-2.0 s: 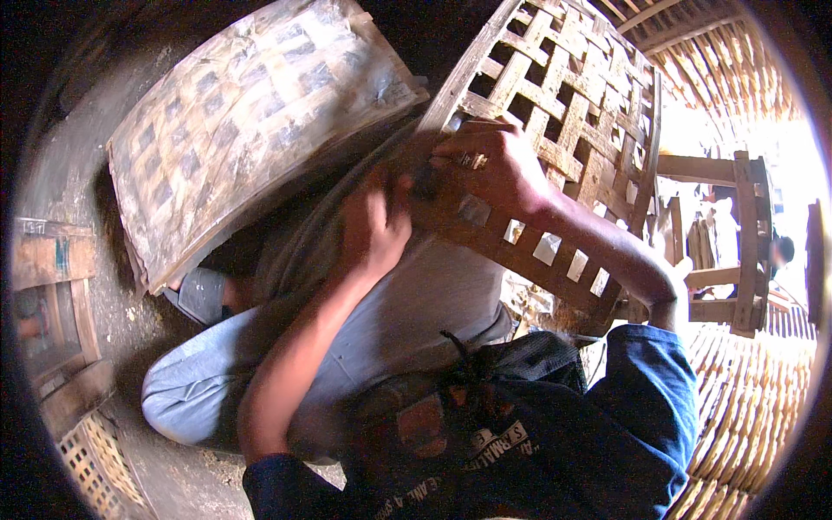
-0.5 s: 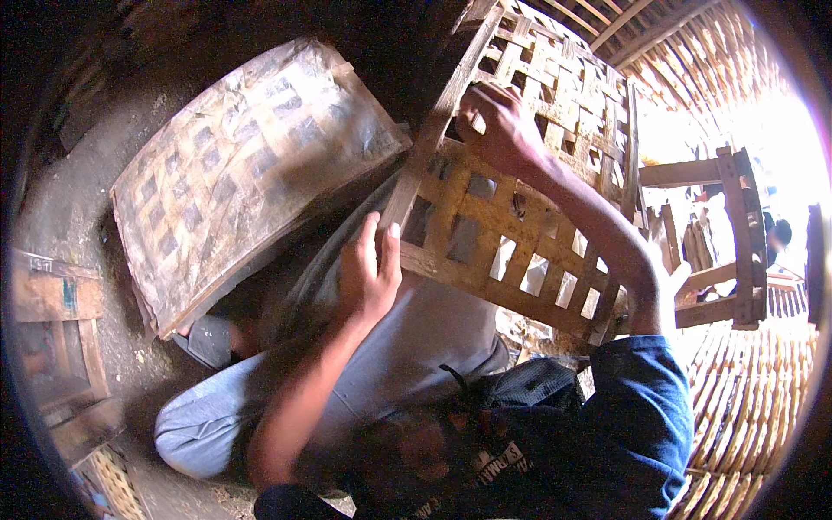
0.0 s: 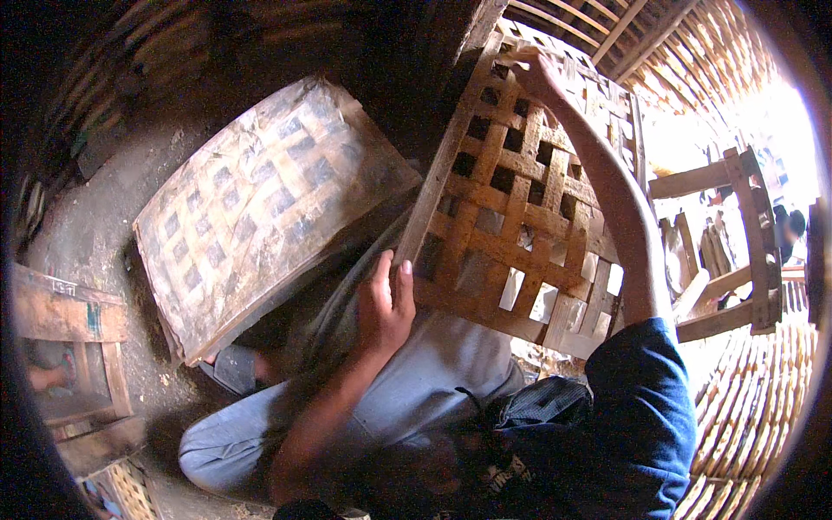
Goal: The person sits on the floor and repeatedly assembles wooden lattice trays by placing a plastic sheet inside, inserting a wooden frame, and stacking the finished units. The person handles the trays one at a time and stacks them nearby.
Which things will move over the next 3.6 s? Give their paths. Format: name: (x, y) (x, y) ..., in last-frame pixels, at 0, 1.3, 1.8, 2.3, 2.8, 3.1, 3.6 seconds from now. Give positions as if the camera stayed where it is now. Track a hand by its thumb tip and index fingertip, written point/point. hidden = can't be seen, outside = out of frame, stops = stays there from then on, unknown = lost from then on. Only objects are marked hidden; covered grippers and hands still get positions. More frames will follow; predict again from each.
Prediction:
woven bamboo lattice tray: (530, 182) (528, 220) (562, 188) (575, 165) (585, 160) (706, 185) (774, 328)
left hand: (417, 264)/(400, 250) (396, 252)/(381, 238) (456, 195)/(446, 214) (494, 135)/(486, 146) (522, 132)/(513, 141) (703, 76)/(693, 44) (788, 311)/(790, 251)
right hand: (522, 65)/(523, 54) (667, 216)/(664, 204) (635, 246)/(625, 241) (625, 238)/(611, 238) (612, 242)/(599, 245) (653, 255)/(644, 234) (705, 248)/(685, 216)

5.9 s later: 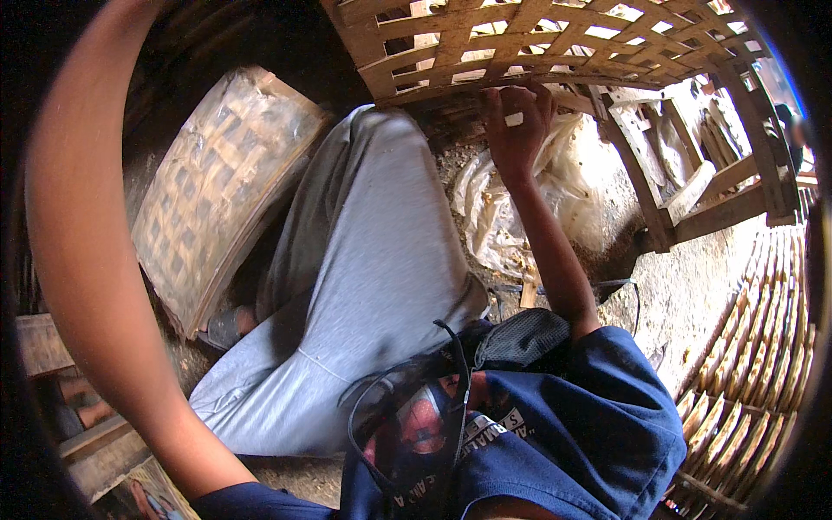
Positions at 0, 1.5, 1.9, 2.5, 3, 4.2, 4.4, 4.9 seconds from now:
woven bamboo lattice tray: (553, 29) (550, 24) (538, 21) (538, 21) (600, 19) (474, 68) (447, 55) (123, 111)
right hand: (488, 97)/(503, 83) (456, 95)/(460, 88) (439, 107)/(439, 88) (422, 110)/(431, 90) (593, 94)/(565, 72) (560, 139)/(544, 111) (568, 128)/(546, 103) (587, 15)/outside

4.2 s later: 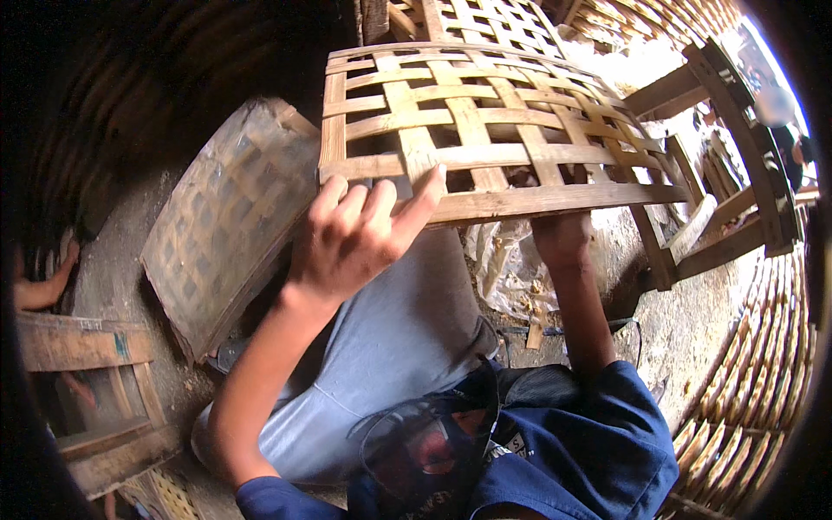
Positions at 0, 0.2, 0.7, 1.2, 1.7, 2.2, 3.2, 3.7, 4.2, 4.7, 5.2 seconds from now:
woven bamboo lattice tray: (487, 123) (464, 110) (208, 118) (192, 276) (126, 207) (128, 142) (213, 233) (220, 233) (215, 239) (219, 239) (217, 215)
left hand: (388, 204)/(429, 174) (378, 187)/(410, 164) (66, 199)/(83, 166) (35, 319)/(47, 293) unknown
right hand: (565, 189)/(551, 160) (572, 178)/(552, 152) (594, 71)/(592, 51) (380, 74)/(381, 71) outside/(278, 17) outside/(257, 2) (257, 113)/(264, 107) (271, 101)/(271, 103) (276, 97)/(278, 100) (275, 97)/(280, 100) (259, 87)/(261, 87)

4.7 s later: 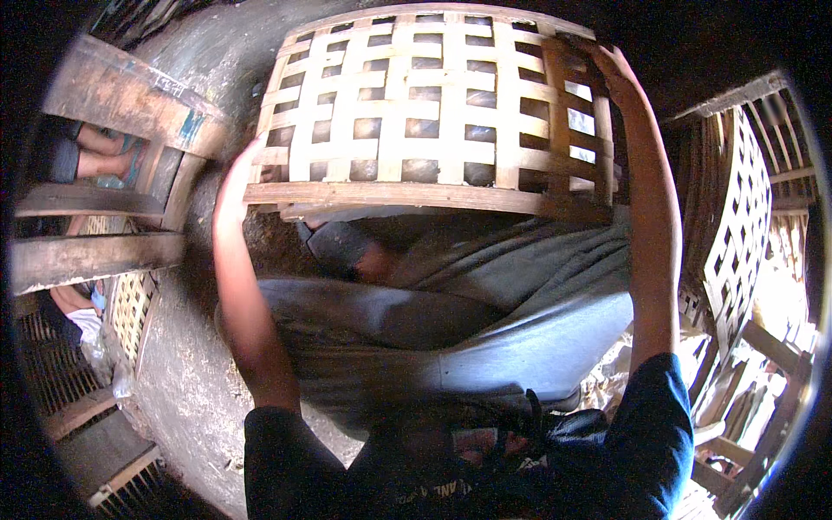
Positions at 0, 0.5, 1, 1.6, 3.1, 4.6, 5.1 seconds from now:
woven bamboo lattice tray: (429, 110) (458, 91) (445, 105) (464, 95) stops
left hand: (260, 138)/(270, 143) (251, 125)/(261, 129) (268, 132)/(269, 142) (278, 124)/(270, 123) (266, 101)/(258, 89) (254, 116)/(248, 102) (260, 117)/(257, 105)
right hand: (583, 46)/(577, 50) (588, 27)/(585, 27) (583, 63)/(590, 67) (586, 52)/(596, 43) (610, 335)/(621, 305) (671, 372)/(665, 378) (672, 368)/(666, 372)

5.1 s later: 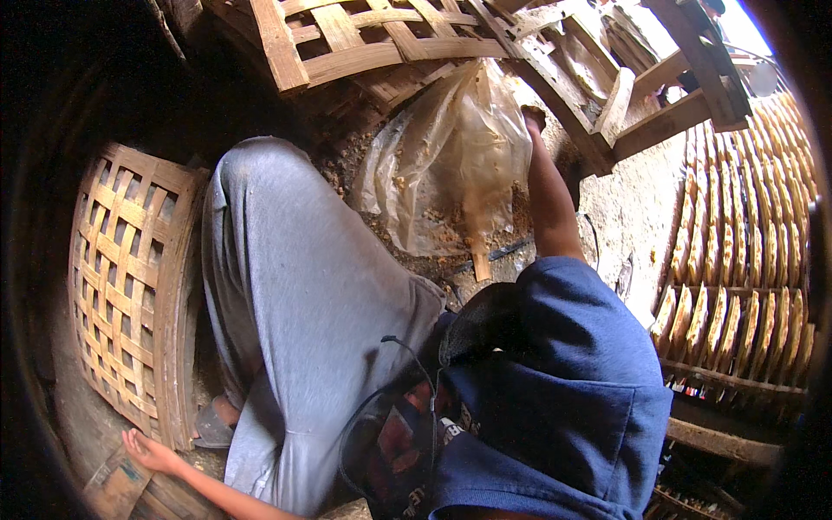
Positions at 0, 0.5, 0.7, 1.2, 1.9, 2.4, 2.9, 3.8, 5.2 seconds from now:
translucent plastic sheet: hidden hidden hidden hidden (541, 59) (597, 65) (646, 68) (594, 39) (603, 126)
left hand: (132, 436)/(125, 432) (135, 438)/(127, 438) (142, 448)/(133, 448) (143, 485)/(135, 485) (124, 473)/(113, 472) (90, 376)/(77, 365) (137, 357)/(120, 341) (131, 361)/(116, 342) unknown
right hand: (514, 104)/(518, 111) (522, 99)/(525, 99) (543, 56)/(547, 55) (511, 63)/(513, 63) (555, 61)/(559, 57) (650, 42)/(647, 36) (719, 27)/(714, 18) outside unknown

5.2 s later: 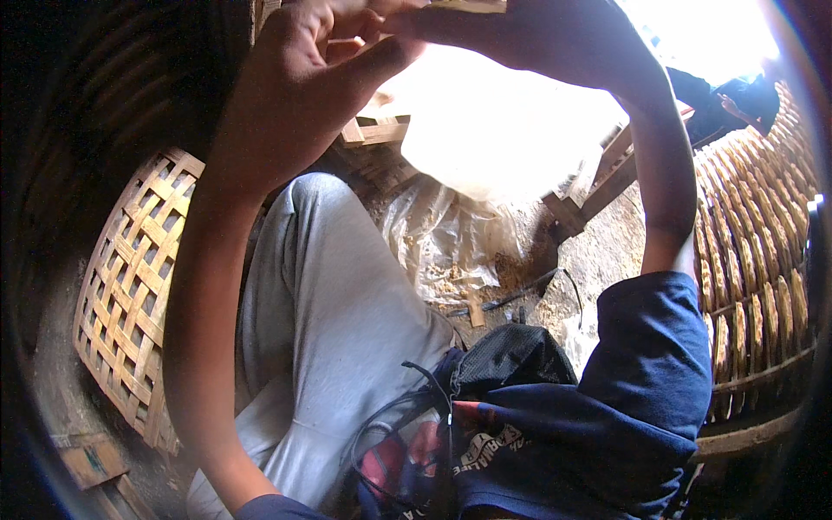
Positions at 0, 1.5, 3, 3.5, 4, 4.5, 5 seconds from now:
translucent plastic sheet: (501, 123) (457, 57) (188, 245) (159, 263) (163, 297) (165, 275) (162, 284)
left hand: (423, 55)/outside outside (103, 298)/(108, 291) (101, 356)/(104, 352) (99, 376)/(100, 373) (100, 370)/(100, 369) (101, 378)/(94, 372)
right hand: (431, 9)/outside outside (155, 54)/(153, 53) (173, 118)/(179, 119) (204, 150)/(195, 143) (234, 116)/(223, 118) (205, 139)/(201, 137)

